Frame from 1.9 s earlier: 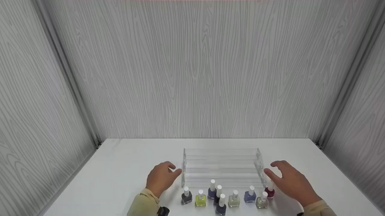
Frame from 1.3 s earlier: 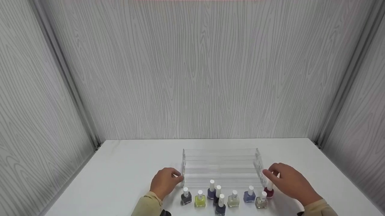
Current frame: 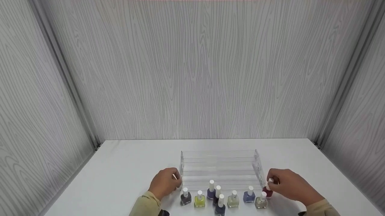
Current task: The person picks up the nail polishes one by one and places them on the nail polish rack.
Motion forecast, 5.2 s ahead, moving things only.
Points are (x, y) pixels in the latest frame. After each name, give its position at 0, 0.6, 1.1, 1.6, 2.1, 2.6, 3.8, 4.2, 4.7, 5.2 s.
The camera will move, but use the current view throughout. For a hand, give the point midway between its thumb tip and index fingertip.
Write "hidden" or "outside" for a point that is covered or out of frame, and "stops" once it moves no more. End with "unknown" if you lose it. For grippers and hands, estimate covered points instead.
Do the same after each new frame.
dark red nail polish bottle: (268, 190) (268, 189) (267, 188) (267, 186) (270, 179) (268, 176) (267, 176) (266, 176) (264, 175) (259, 172)
right hand: (266, 181) (266, 180) (265, 182) (264, 183) (266, 174) (263, 168) (264, 165) (263, 164) (261, 164) (255, 164)

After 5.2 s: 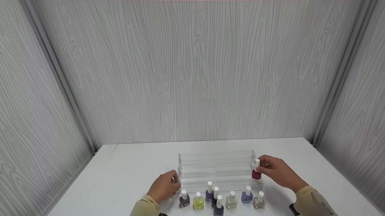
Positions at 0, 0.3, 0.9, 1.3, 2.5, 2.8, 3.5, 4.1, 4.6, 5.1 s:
right hand: (252, 164) (250, 165) (248, 169) (249, 170) (258, 159) (262, 162) (261, 172) (259, 174) (258, 184) (258, 192)

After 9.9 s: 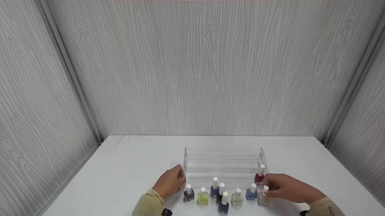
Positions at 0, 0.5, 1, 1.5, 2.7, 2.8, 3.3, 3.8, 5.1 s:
clear glitter nail polish bottle: (263, 197) (265, 195) (265, 188) (266, 183) (263, 180) (263, 180) (261, 179) (261, 178) (252, 174)
right hand: (262, 189) (263, 186) (261, 179) (261, 175) (259, 172) (259, 172) (258, 171) (257, 170) (251, 168)

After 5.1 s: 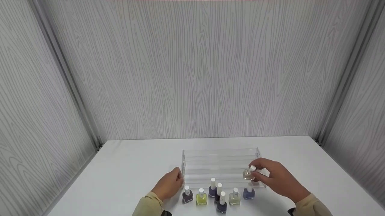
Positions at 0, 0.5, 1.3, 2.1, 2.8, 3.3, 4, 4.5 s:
clear glitter nail polish bottle: (248, 173) (243, 173) (233, 171) (226, 176) stops
right hand: (247, 167) (241, 169) (230, 165) (223, 170) (221, 170) (228, 167) (242, 174) (245, 176)

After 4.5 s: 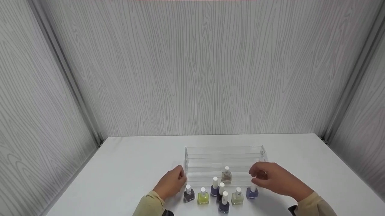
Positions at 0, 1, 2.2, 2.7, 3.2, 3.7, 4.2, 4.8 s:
right hand: (248, 175) (249, 180) (250, 184) (252, 184) (251, 182) (251, 188) stops

